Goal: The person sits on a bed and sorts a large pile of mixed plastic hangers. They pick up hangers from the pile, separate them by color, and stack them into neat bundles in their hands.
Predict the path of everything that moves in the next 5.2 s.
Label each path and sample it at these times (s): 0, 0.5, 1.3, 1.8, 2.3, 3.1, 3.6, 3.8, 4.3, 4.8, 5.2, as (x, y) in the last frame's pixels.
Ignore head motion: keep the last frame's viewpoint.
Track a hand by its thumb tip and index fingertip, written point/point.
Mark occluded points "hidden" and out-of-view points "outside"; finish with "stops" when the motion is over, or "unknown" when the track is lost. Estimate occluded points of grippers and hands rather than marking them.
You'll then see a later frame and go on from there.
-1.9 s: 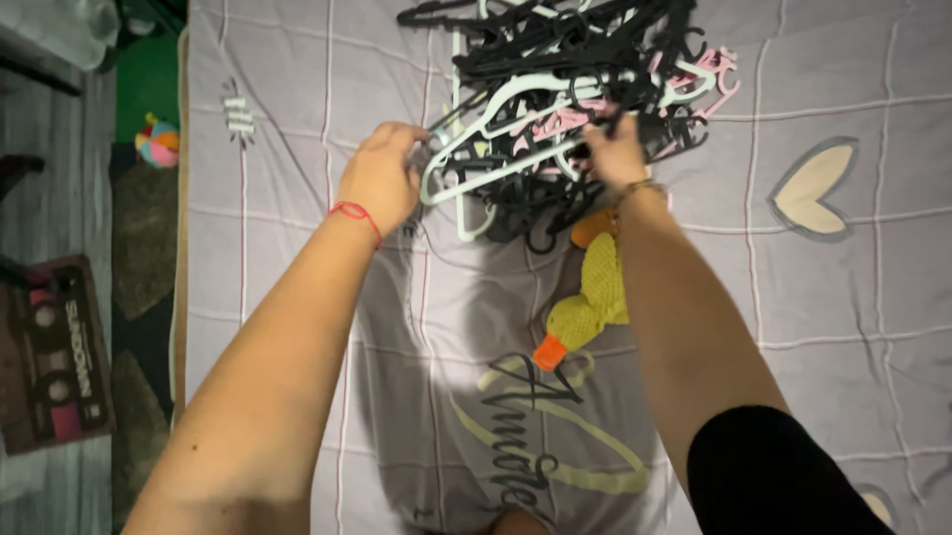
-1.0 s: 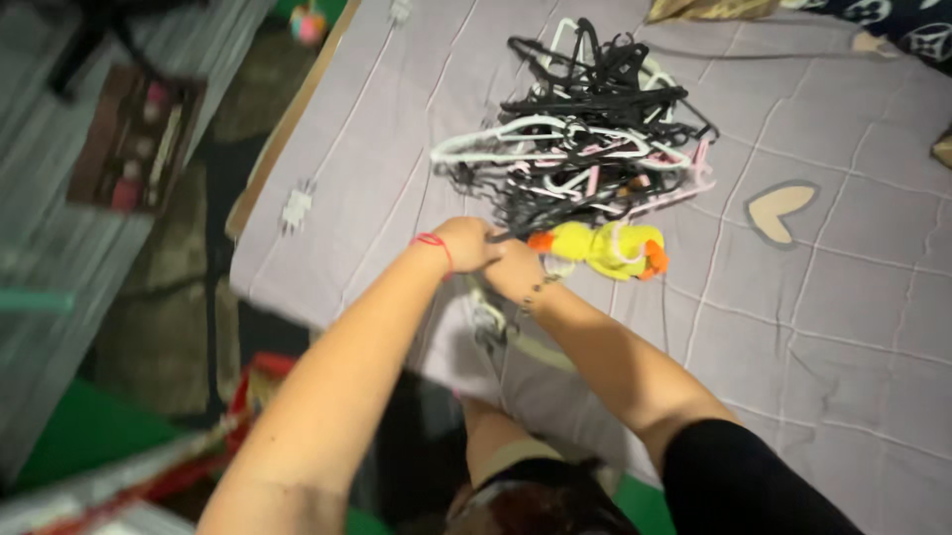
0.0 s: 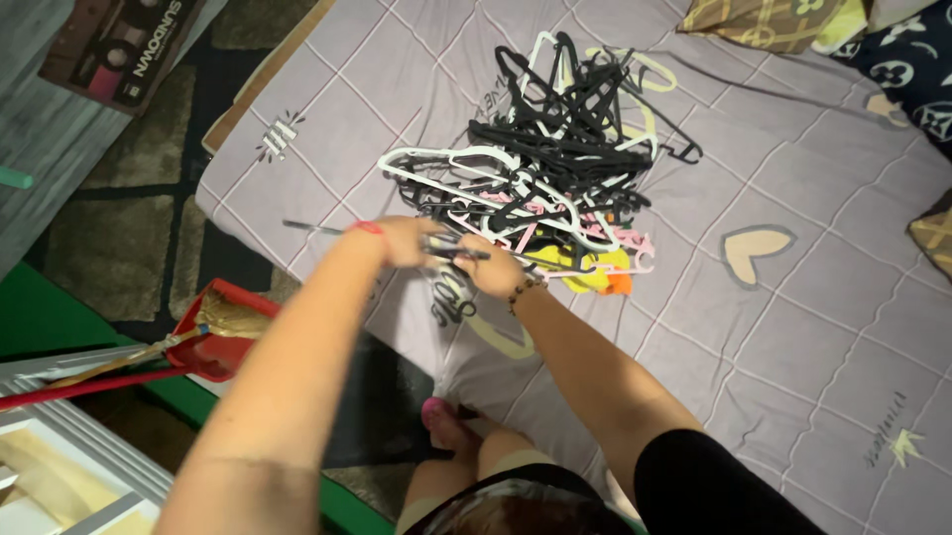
bundle of black hangers: (402, 241) (413, 233) (468, 257) (470, 230) (492, 248) (514, 285) (546, 263) (535, 251) (540, 283) (467, 340) (484, 317)
left hand: (438, 264)/(442, 237) (447, 210)/(443, 222) (496, 219)/(481, 221) (525, 194)/(506, 192) (543, 217)/(525, 215) (547, 256)/(531, 254) (543, 228)/(535, 221) (528, 225)/(511, 210) (521, 289)/(515, 283) (474, 330)/(455, 320) (479, 300)/(473, 301)
right hand: (457, 255)/(459, 249) (498, 268)/(507, 244) (543, 231)/(527, 220) (558, 237)/(554, 218) (561, 244)/(537, 233) (570, 249)/(561, 252) (582, 258)/(572, 258) (579, 257)/(567, 255) (565, 252)/(549, 249) (602, 173)/(592, 155) (607, 182)/(600, 157)

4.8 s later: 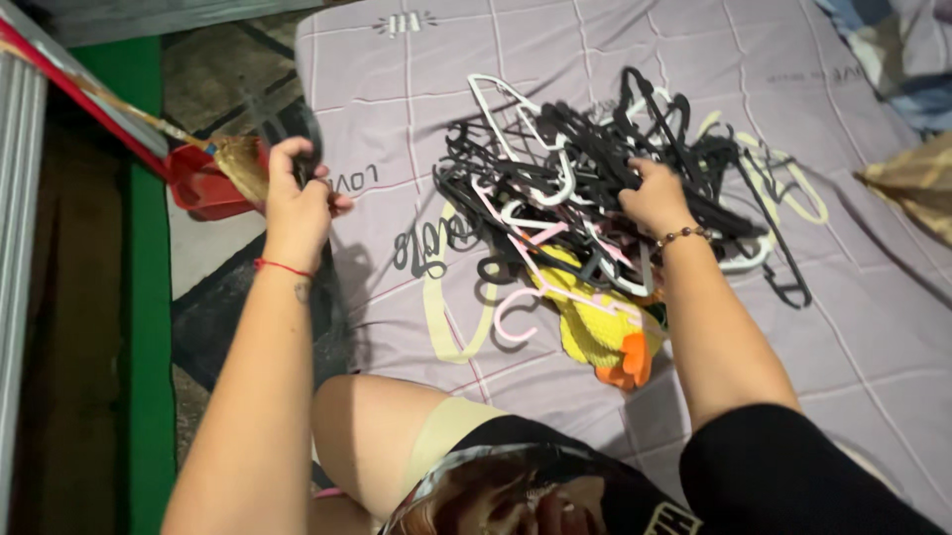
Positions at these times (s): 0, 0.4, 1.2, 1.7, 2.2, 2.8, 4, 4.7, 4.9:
bundle of black hangers: (305, 178) (349, 180) (431, 237) (466, 241) (417, 243) (338, 259) (373, 209) (395, 265) (406, 263)
pair of black hangers: (632, 178) (633, 185) (693, 138) (549, 162) (457, 193) (447, 189) (480, 135) hidden hidden
left hand: (324, 179)/(308, 142) (348, 144)/(354, 158) (412, 153)/(415, 144) (458, 149)/(458, 130) (422, 140)/(410, 119) (406, 145)/(388, 134) (386, 146)/(370, 100) (385, 139)/(382, 118) (390, 146)/(391, 123)
right hand: (626, 188)/(629, 163) (625, 200)/(638, 174) (711, 146)/(719, 152) (557, 177)/(560, 201) (464, 212)/(458, 205) (503, 156)/(494, 144) (476, 154)/(479, 131) (470, 202)/(464, 183) (609, 191)/(626, 183)

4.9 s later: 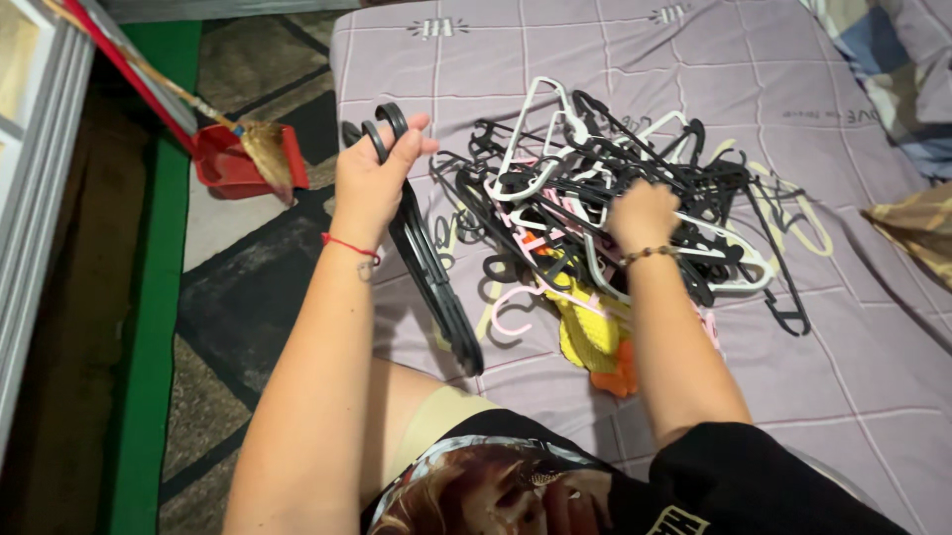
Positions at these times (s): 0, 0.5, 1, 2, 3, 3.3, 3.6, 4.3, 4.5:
bundle of black hangers: (419, 253) (430, 255) (429, 254) (444, 232) (407, 226) (409, 230) (424, 235) (359, 268) (398, 264)
white plastic hanger: (535, 141) (535, 141) (535, 141) (535, 141) (541, 118) (549, 132) (582, 135) (538, 212) (519, 213)
black plastic hanger: (625, 186) (628, 213) (587, 250) (480, 175) hidden hidden hidden hidden hidden
left hand: (415, 137)/(418, 117) (428, 147)/(410, 104) (433, 151)/(416, 112) (463, 142)/(459, 115) (395, 141)/(402, 129) (391, 138)/(397, 126) (424, 145)/(426, 135) (403, 138)/(404, 126) (450, 146)/(443, 131)
right hand: (618, 203)/(635, 197) (664, 221)/(675, 214) (642, 248)/(648, 236) (488, 202)/(490, 160) (532, 169)/(563, 165) (562, 157)/(563, 161) (633, 183)/(641, 176) (656, 171)/(647, 170) (629, 160)/(622, 164)

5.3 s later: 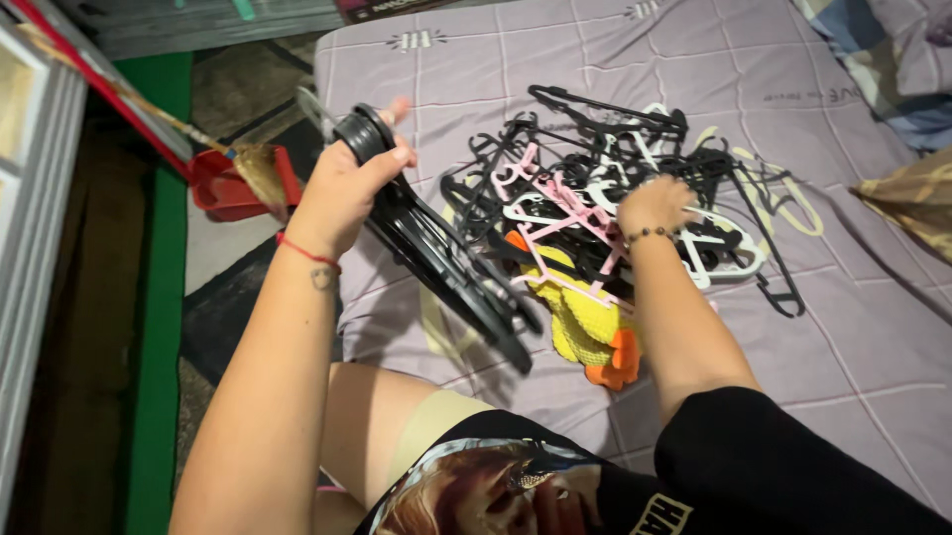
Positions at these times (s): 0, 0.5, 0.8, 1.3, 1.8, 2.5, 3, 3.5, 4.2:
bundle of black hangers: (416, 245) (404, 234) (403, 245) (417, 247) (393, 271) (415, 275) (432, 273) (421, 295) (415, 267)
thin black hanger: hidden hidden (547, 153) (540, 157) (511, 93) (530, 200) (469, 242) hidden hidden
left hand: (400, 154)/(407, 142) (385, 163)/(404, 127) (380, 189)/(379, 121) (400, 185)/(394, 125) (387, 206)/(376, 125) (419, 179)/(428, 140) (434, 168)/(424, 142) (407, 198)/(412, 201) (394, 176)/(401, 168)
right hand: (641, 199)/(664, 187) (674, 214)/(687, 202) (595, 202)/(603, 188) (563, 174)/(578, 156) (589, 81)/(589, 94) (540, 107)/(522, 112) (440, 151)/(437, 142) (465, 245)/(469, 221) (462, 220)/(464, 214)

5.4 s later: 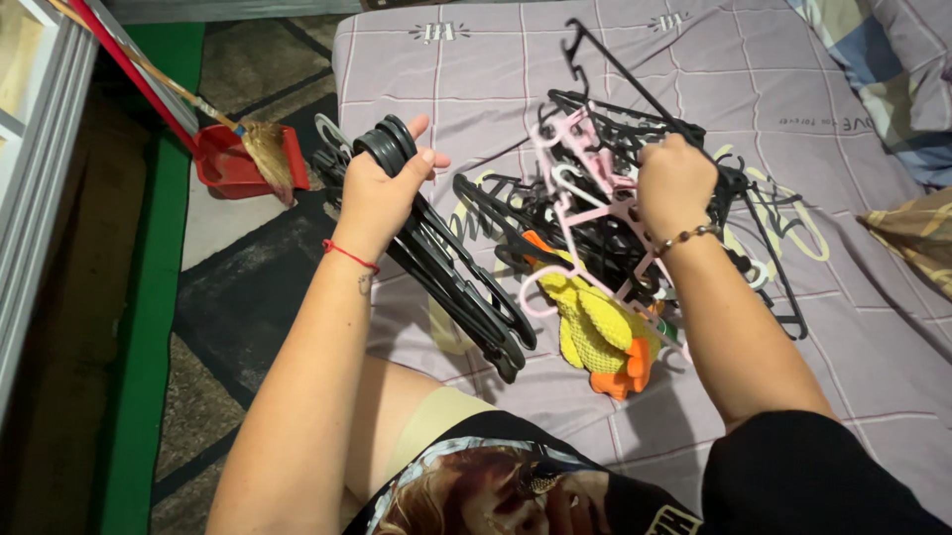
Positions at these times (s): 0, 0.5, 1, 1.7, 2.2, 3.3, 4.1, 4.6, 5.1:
bundle of black hangers: (431, 253) (428, 255) (433, 256) (436, 257) (376, 207) (443, 212) (456, 243) (461, 257) (462, 269)
thin black hanger: (632, 104) (628, 83) (624, 145) hidden hidden hidden hidden hidden hidden
black notched hanger: hidden hidden hidden (699, 194) (701, 198) (708, 145) (678, 182) (507, 219) (509, 232)
pink clip hanger: (595, 201) (583, 189) (440, 304) stops
left hand: (426, 152)/(424, 120) (432, 158)/(432, 124) (427, 159)/(424, 127) (433, 172)/(431, 139) (379, 128)/(384, 93) (467, 133)/(459, 102) (473, 165)/(481, 157) (476, 171)/(477, 155) (479, 173)/(484, 164)
right hand: (658, 159)/(653, 163) (634, 153)/(631, 155) (589, 286)/(593, 259) (468, 228)/(467, 195) (676, 237)/(696, 234) (740, 172)/(738, 169) (688, 88)/(694, 74) (500, 122)/(484, 100) (532, 161)/(501, 129)

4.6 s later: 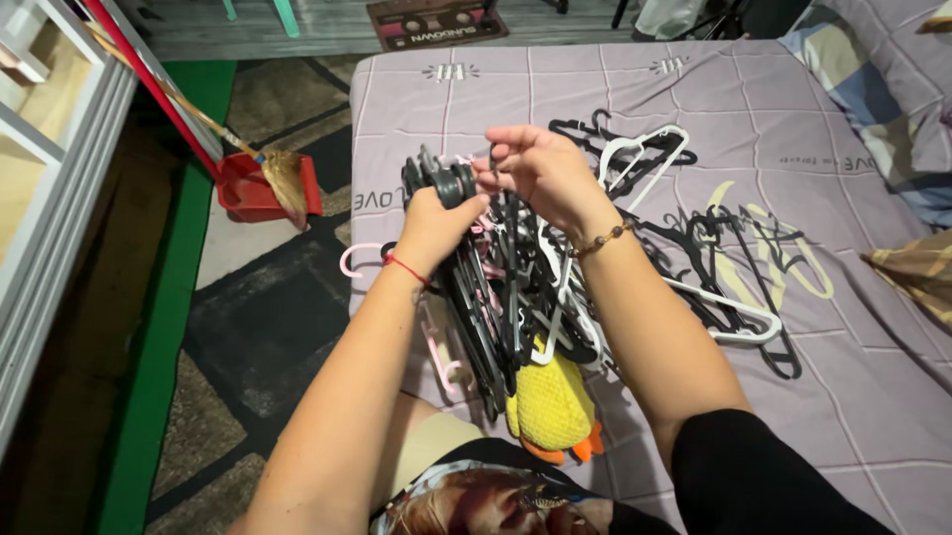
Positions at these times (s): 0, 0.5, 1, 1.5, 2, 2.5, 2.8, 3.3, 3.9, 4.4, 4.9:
bundle of black hangers: (469, 282) (469, 295) (418, 280) (477, 259) (463, 265) (473, 251) (464, 249) (454, 252) (460, 252) (465, 246) (426, 232)
black notched hanger: (513, 245) (514, 259) (599, 166) (523, 224) (528, 229) (518, 199) (521, 189) (506, 200) (568, 175) (590, 141) (654, 154)
left hand: (485, 202)/(486, 187) (487, 204)/(492, 196) (411, 164)/(417, 147) (473, 181)/(476, 156) (468, 179)/(471, 175) (451, 156)/(452, 158) (449, 155)/(455, 160) (427, 154)/(434, 156) (442, 168)/(442, 171) (501, 169)/(493, 161) (448, 144)/(442, 140)
right hand: (509, 158)/(494, 138) (538, 194)/(509, 164) (675, 131)/(665, 127) (548, 248)/(551, 225) (547, 252)/(536, 232) (552, 221)/(548, 192) (577, 210)/(571, 182) (563, 207)/(549, 183) (590, 207)/(586, 181) (611, 118)/(604, 115) (692, 167)/(675, 148)

